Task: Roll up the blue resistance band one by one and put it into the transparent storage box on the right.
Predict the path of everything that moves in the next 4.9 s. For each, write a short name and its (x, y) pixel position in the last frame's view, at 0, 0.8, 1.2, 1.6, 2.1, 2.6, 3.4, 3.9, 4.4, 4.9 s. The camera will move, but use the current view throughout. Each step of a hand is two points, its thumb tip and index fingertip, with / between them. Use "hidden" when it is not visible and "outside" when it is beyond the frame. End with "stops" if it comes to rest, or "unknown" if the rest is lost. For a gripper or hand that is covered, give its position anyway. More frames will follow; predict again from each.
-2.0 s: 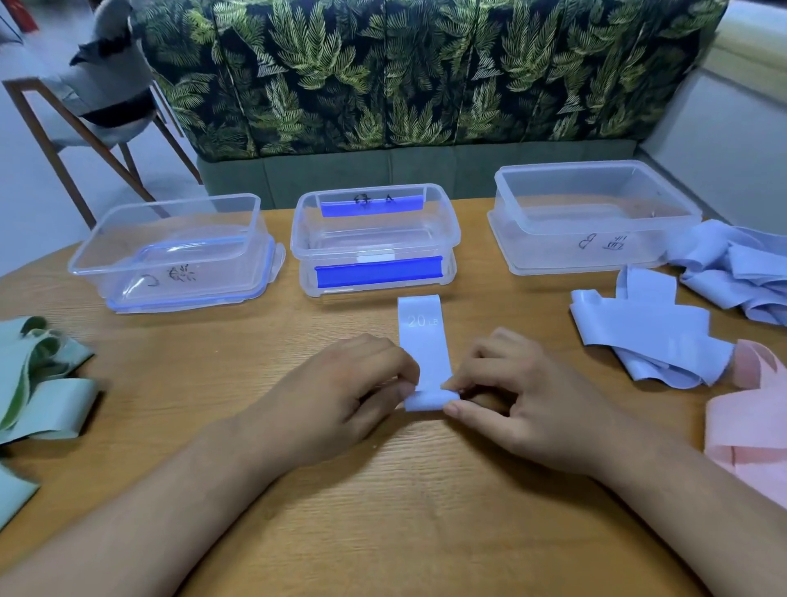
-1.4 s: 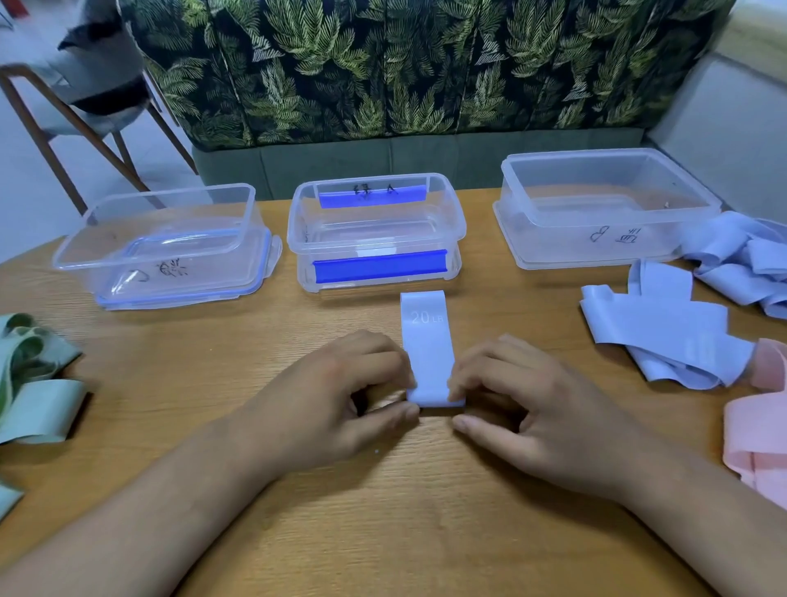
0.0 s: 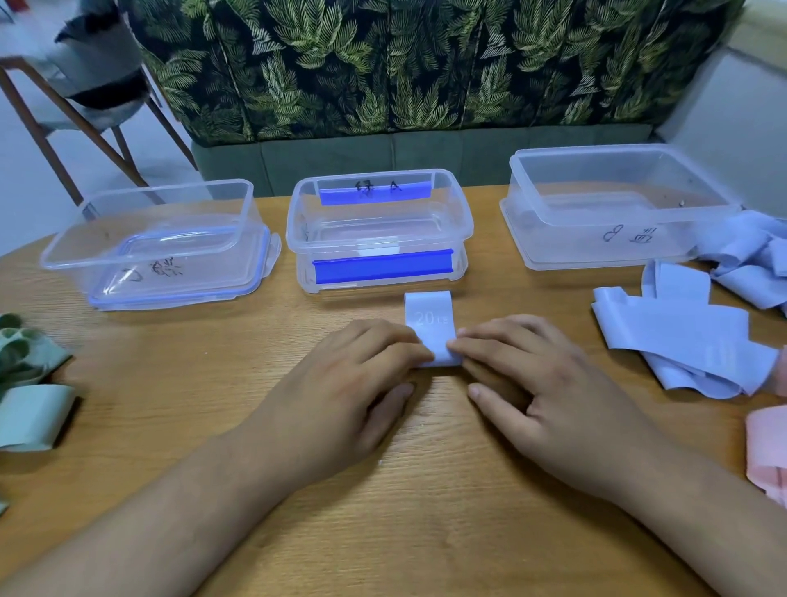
blue resistance band: (432, 332) (430, 318) (434, 308) (440, 304) (472, 326) (481, 322) (469, 352) (464, 361) (495, 325) (639, 164)
left hand: (406, 383)/(420, 357) (412, 365)/(417, 317) (418, 339)/(420, 313) (417, 315)/(414, 307) (450, 331)/(464, 293) (450, 348)/(468, 291) (488, 388)/(470, 316) (471, 385)/(472, 320) (501, 347)/(492, 287) (561, 271)/(557, 196)
right hand: (476, 386)/(452, 344) (467, 373)/(442, 323) (473, 340)/(466, 277) (466, 335)/(457, 296) (480, 348)/(477, 315) (497, 310)/(457, 331) (484, 332)/(456, 333) (462, 356)/(448, 345) (505, 326)/(497, 308) (639, 159)/(638, 157)

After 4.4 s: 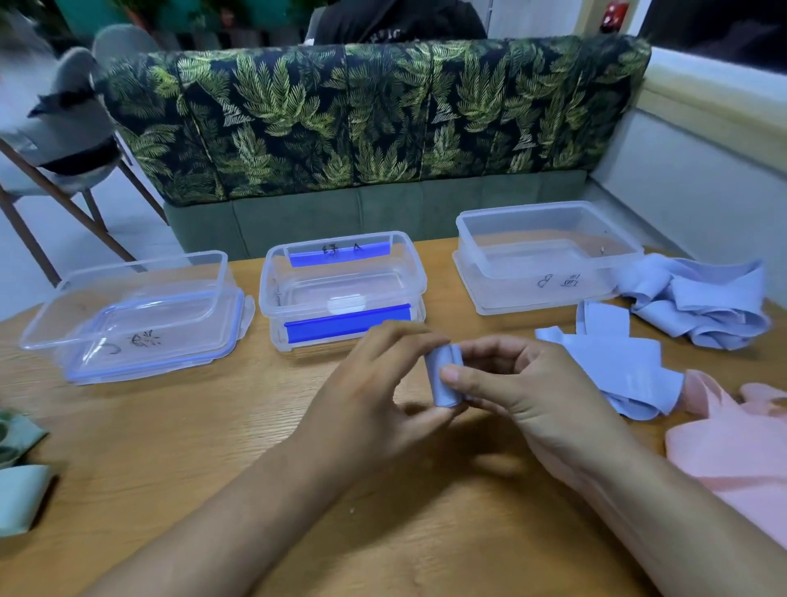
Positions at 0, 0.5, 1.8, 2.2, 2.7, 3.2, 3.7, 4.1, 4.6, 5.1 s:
blue resistance band: (445, 374) (550, 232) (491, 254) stops
blue resistance band: (617, 363) (617, 363) (617, 363) (617, 363) (617, 363) (617, 363) (538, 365) (390, 443) (340, 455) (333, 467)
left hand: (452, 393)/(440, 341) (504, 318)/(493, 255) (493, 327)/(494, 258) (489, 330)/(492, 260) (486, 329)/(492, 259) (550, 363)/(541, 325) (527, 371)/(508, 365) (316, 413)/(319, 418) (274, 397)/(263, 396) (320, 427)/(327, 423)
right hand: (449, 377)/(445, 359) (549, 228)/(551, 224) (496, 243)/(505, 251) (513, 270)/(508, 251) (524, 240)/(507, 244) (618, 308)/(590, 313) (559, 374)/(545, 359) (441, 402)/(434, 402) (425, 454)/(404, 417) (380, 463)/(358, 381)

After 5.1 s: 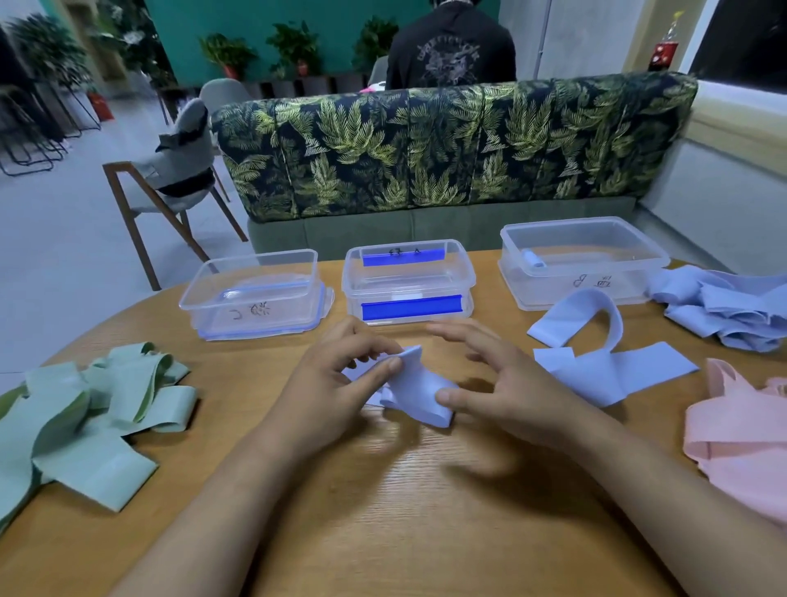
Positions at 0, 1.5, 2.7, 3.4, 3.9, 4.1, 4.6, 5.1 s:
blue resistance band: (407, 385) (421, 473) (421, 473) (421, 473) (421, 473) (421, 492) (421, 496) (421, 500)
left hand: (397, 361)/(403, 358) (370, 381)/(369, 395) (376, 448)/(374, 420) (381, 477)/(393, 438) (377, 489)/(391, 448) (386, 558)/(399, 537) outside outside
right hand: (439, 395)/(425, 332) (480, 380)/(477, 378) (441, 389)/(436, 357) (467, 457)/(452, 418) (489, 517)/(466, 488) (473, 578)/(454, 563) outside outside

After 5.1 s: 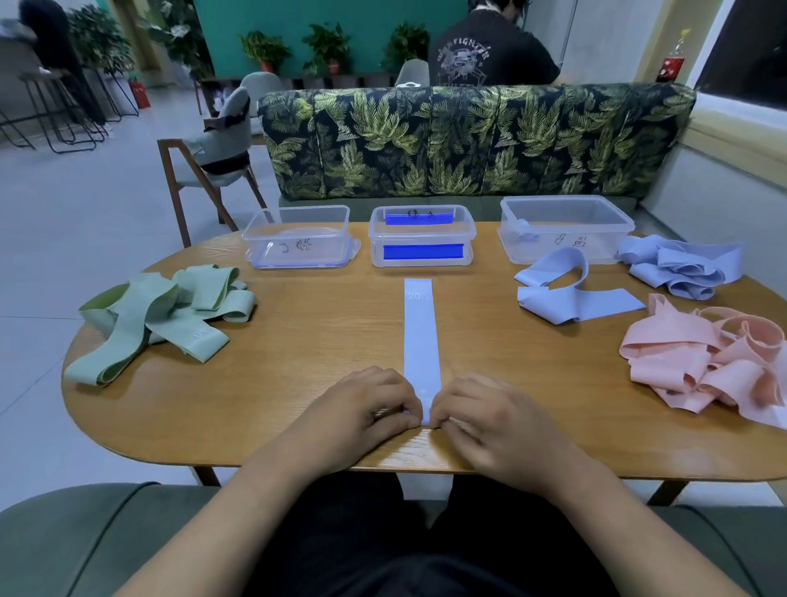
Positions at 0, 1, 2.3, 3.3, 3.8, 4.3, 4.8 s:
left hand: (417, 417)/(419, 419) (411, 419)/(418, 401) (416, 424)/(415, 418) (419, 415)/(425, 413) (414, 406)/(415, 403) (410, 403)/(418, 387) (407, 402)/(415, 377)
right hand: (452, 421)/(438, 427) (442, 423)/(439, 423) (441, 423)/(435, 424) (444, 415)/(430, 417) (444, 408)/(426, 404) (451, 409)/(430, 397) (457, 403)/(430, 387)

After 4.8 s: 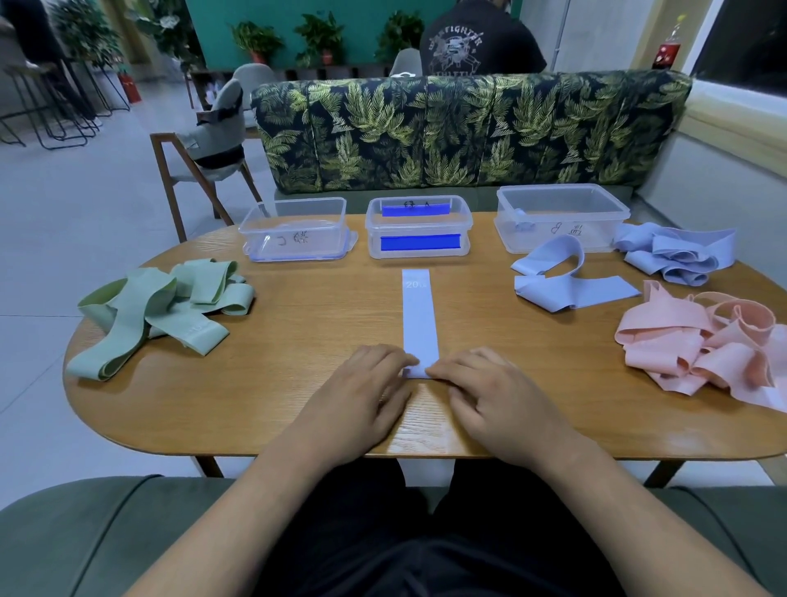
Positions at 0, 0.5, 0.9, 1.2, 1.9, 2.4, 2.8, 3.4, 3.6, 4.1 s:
blue resistance band: (419, 326) (420, 323) (418, 319) (418, 315) (418, 310) (418, 303) (418, 303) (418, 299) (418, 295) (417, 289)
left hand: (406, 390)/(414, 365) (404, 387)/(418, 365) (403, 374)/(415, 348) (402, 372)/(413, 332) (399, 366)/(415, 337) (403, 348)/(415, 312) (395, 351)/(415, 332) (401, 336)/(415, 314) (413, 322)/(414, 312) (411, 306)/(403, 304)
right hand: (456, 390)/(429, 375) (473, 373)/(445, 364) (460, 367)/(431, 359) (459, 361)/(431, 349) (461, 361)/(432, 348) (456, 342)/(427, 321) (452, 339)/(429, 318) (462, 328)/(437, 315) (448, 302)/(435, 297) (434, 312)/(432, 303)

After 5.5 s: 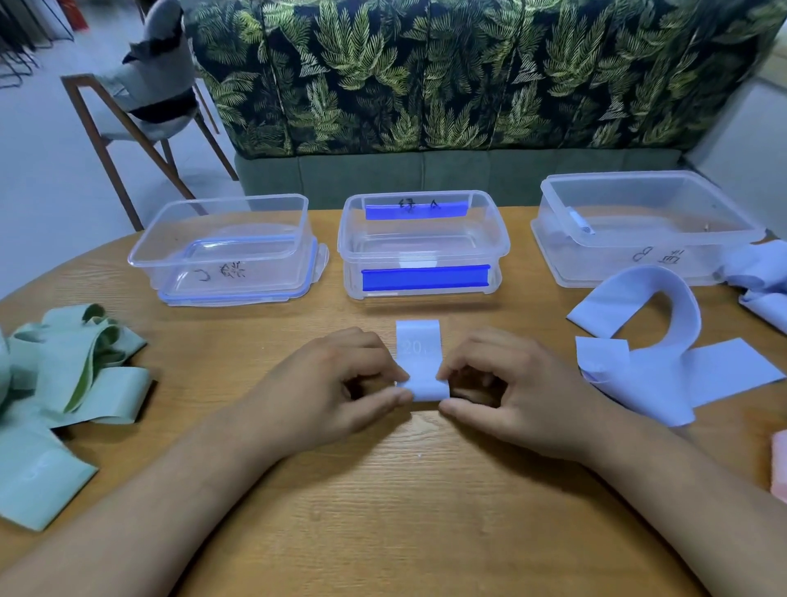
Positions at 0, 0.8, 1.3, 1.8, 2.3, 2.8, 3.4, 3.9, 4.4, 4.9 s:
blue resistance band: (421, 364) (419, 356) (420, 348) (420, 338) (418, 331) (439, 329) (506, 281) (502, 295) (502, 293) (614, 244)
left hand: (407, 392)/(403, 381) (405, 385)/(400, 362) (404, 361)/(405, 343) (406, 359)/(405, 338) (402, 350)/(406, 311) (430, 325)/(429, 309) (491, 273)/(501, 261) (493, 314)/(496, 259) (497, 310)/(494, 263) (602, 271)/(595, 218)
right hand: (446, 406)/(448, 384) (445, 376)/(448, 375) (449, 370)/(443, 356) (448, 348)/(436, 331) (462, 350)/(436, 329) (452, 338)/(448, 315) (507, 298)/(512, 266) (522, 285)/(492, 280) (503, 295)/(497, 275) (616, 249)/(617, 238)

